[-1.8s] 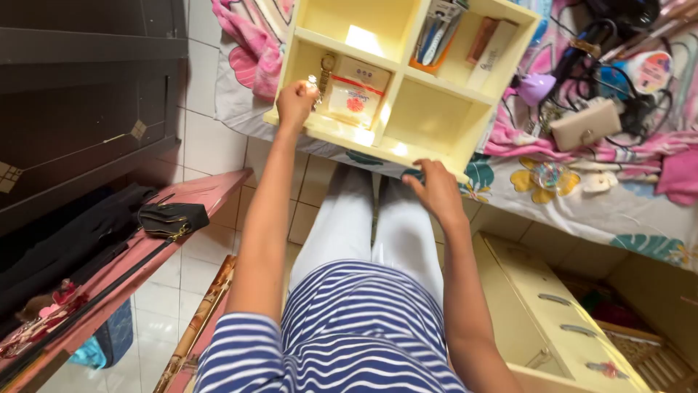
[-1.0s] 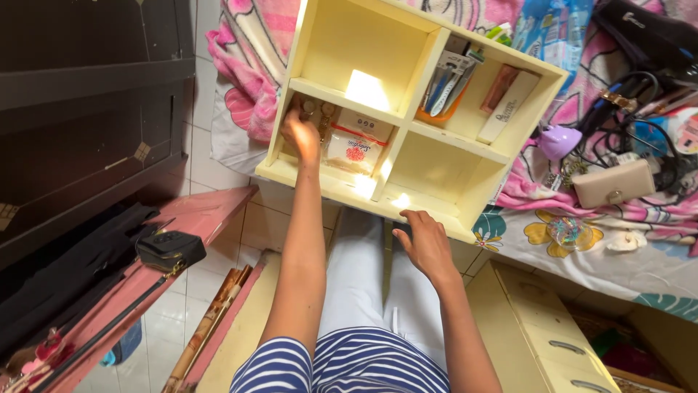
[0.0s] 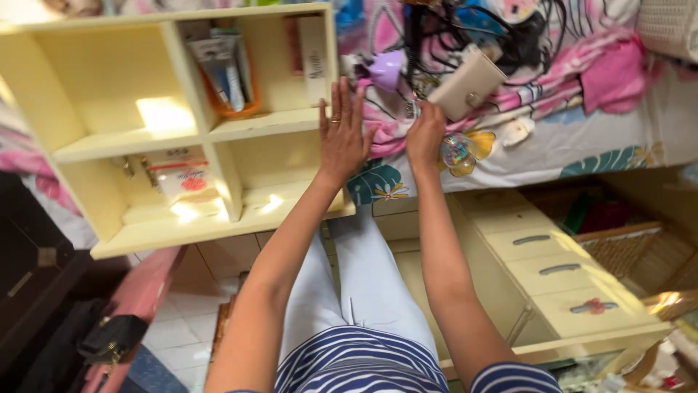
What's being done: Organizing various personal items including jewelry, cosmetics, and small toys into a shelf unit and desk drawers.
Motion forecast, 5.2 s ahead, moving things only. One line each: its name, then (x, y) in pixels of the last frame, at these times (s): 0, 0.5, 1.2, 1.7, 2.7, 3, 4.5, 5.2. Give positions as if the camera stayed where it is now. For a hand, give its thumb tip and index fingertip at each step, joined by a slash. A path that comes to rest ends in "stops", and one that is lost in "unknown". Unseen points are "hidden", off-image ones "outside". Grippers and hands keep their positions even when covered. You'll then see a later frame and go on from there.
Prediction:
chunky gold watch with white face: outside outside outside outside (341, 180) (221, 248) (223, 212) (236, 196)
purple character-shaped lid: (387, 70) (387, 70) (411, 112) stops
left hand: (381, 124)/(362, 84) (353, 112)/(354, 76) (355, 106)/(354, 79) (360, 111)/(355, 83) (324, 210)/(320, 194) (158, 268)/(184, 263) (200, 214)/(228, 207) (231, 211)/(219, 185)
right hand: (420, 115)/(416, 104) (430, 104)/(443, 86) (389, 129)/(398, 112) outside (334, 161)/(321, 151) (234, 283)/(226, 227) (211, 245)/(209, 234) (232, 203)/(230, 186)

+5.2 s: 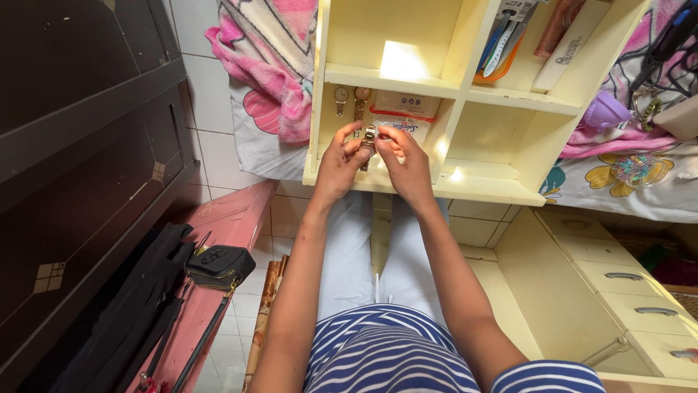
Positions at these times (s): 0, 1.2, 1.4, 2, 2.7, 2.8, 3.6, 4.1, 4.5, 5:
chunky gold watch with white face: (369, 139) (360, 121) (360, 120) (342, 96) (335, 93) (333, 92) (323, 81) stops
left hand: (367, 150)/(360, 123) (342, 108)/(344, 102) (346, 117)/(339, 101) (356, 137)/(339, 117) (362, 144)/(338, 114) (359, 143)/(345, 114) (359, 140)/(339, 117) (414, 146)/(413, 122) (495, 172)/(492, 134) (486, 168)/(484, 138)
right hand: (382, 142)/(384, 126) (363, 133)/(370, 118) (362, 137)/(370, 123) (362, 131)/(360, 117) (358, 117)/(363, 103) (358, 117)/(362, 101) (380, 144)/(381, 125) (444, 151)/(446, 130) (520, 164)/(525, 149) (559, 122)/(588, 101)

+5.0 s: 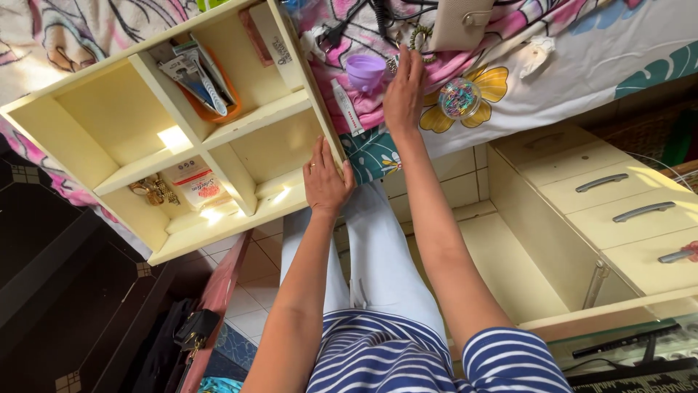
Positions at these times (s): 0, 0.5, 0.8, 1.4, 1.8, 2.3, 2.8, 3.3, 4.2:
purple character-shaped lid: (365, 72) (365, 72) (365, 72) (365, 72) (365, 72) (365, 72) (365, 72) (365, 72) (348, 73)
clear jar of colorful hair bands: (459, 98) (459, 98) (459, 98) (459, 98) (459, 98) (459, 98) (459, 98) (459, 98) (430, 90)
thin gold bracelet: hidden hidden (434, 33) (276, 140) (166, 215) (148, 206) hidden hidden hidden
olive beaded bracelet: (419, 40) (419, 40) (419, 40) (419, 40) (419, 40) (419, 40) (419, 40) (370, 55) (353, 97)
left hand: (346, 162)/(324, 139) (346, 161)/(325, 137) (345, 161)/(324, 136) (270, 185)/(269, 158) (151, 216)/(161, 212) (149, 208)/(144, 203) (304, 171)/(279, 151) (308, 161)/(280, 143) (352, 93)/(320, 48)
right hand: (396, 77)/(403, 43) (405, 49)/(409, 35) (439, 37)/(439, 36) (296, 161)/(291, 153) (219, 236)/(204, 225) (234, 219)/(224, 211) (372, 88)/(377, 69) (365, 80)/(373, 76) (401, 99)/(452, 76)

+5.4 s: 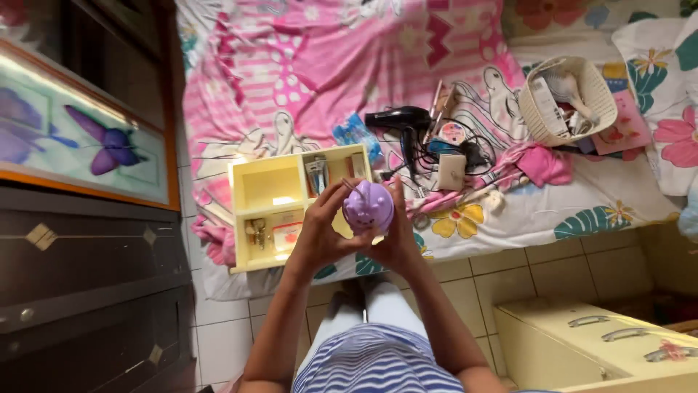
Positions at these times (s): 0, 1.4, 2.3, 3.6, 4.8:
purple character-shaped lid: (369, 207) (302, 212) (313, 242) (320, 207) (315, 201)
left hand: (374, 233)/(362, 181) (324, 233)/(280, 188) (300, 261)/(330, 196) (345, 224)/(308, 171) (330, 217)/(306, 164)
right hand: (349, 241)/(396, 179) (297, 233)/(353, 167) (338, 282)/(321, 182) (307, 220)/(359, 184) (317, 220)/(366, 175)

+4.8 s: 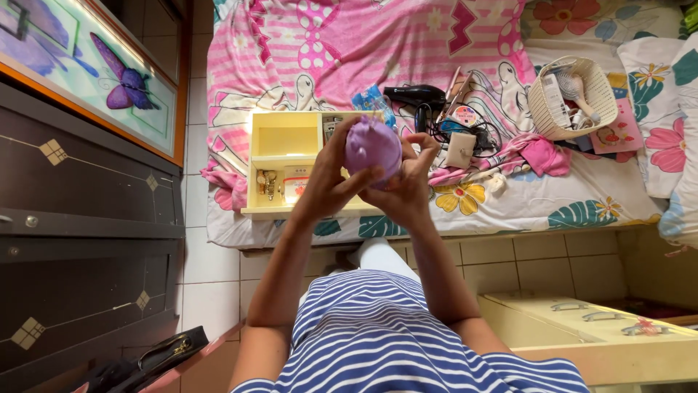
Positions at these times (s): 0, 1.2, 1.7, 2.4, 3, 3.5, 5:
purple character-shaped lid: (372, 150) (401, 190) (402, 175) (358, 197) (324, 209) (330, 206) (330, 206)
clear jar of colorful hair bands: hidden (372, 195) (371, 181) (350, 204) hidden hidden hidden
olive beaded bracelet: (421, 195) (421, 195) (421, 195) (421, 195) (421, 195) (433, 213) (326, 187)
left hand: (379, 171)/(362, 117) (347, 177)/(372, 159) (379, 185)/(369, 158) (345, 219)/(325, 209) (332, 221)/(316, 207) (337, 225)/(325, 204) (334, 222)/(317, 207)
right hand: (358, 179)/(414, 138) (393, 203)/(396, 166) (414, 159)/(412, 149) (349, 217)/(359, 188) (332, 222)/(339, 201) (433, 226)/(448, 218) (333, 197)/(337, 200)

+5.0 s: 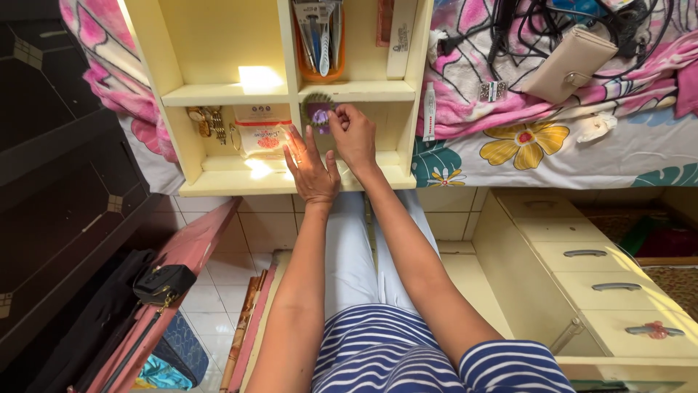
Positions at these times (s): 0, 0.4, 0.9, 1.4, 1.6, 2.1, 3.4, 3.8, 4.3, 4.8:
olive beaded bracelet: (318, 108) (327, 126) (324, 120) (329, 121) stops
small card of hair clips: (492, 92) (492, 92) (492, 92) (499, 95) (506, 85) (373, 141) (395, 111) (407, 105) stops
beige wallet: (569, 66) (569, 66) (569, 66) (569, 66) (569, 66) (569, 66) (569, 66) (569, 66) (569, 66) (516, 84)
left hand: (330, 149)/(305, 126) (332, 149)/(309, 126) (333, 149)/(316, 123) stops
right hand: (330, 111)/(335, 113) (337, 125)/(346, 129) (337, 116)/(345, 118) (481, 98)/(518, 86) (484, 90)/(521, 73) (377, 150)/(376, 116) (380, 127)/(381, 130) (407, 146)/(405, 137) (533, 60)/(606, 67) (450, 119)/(489, 88)

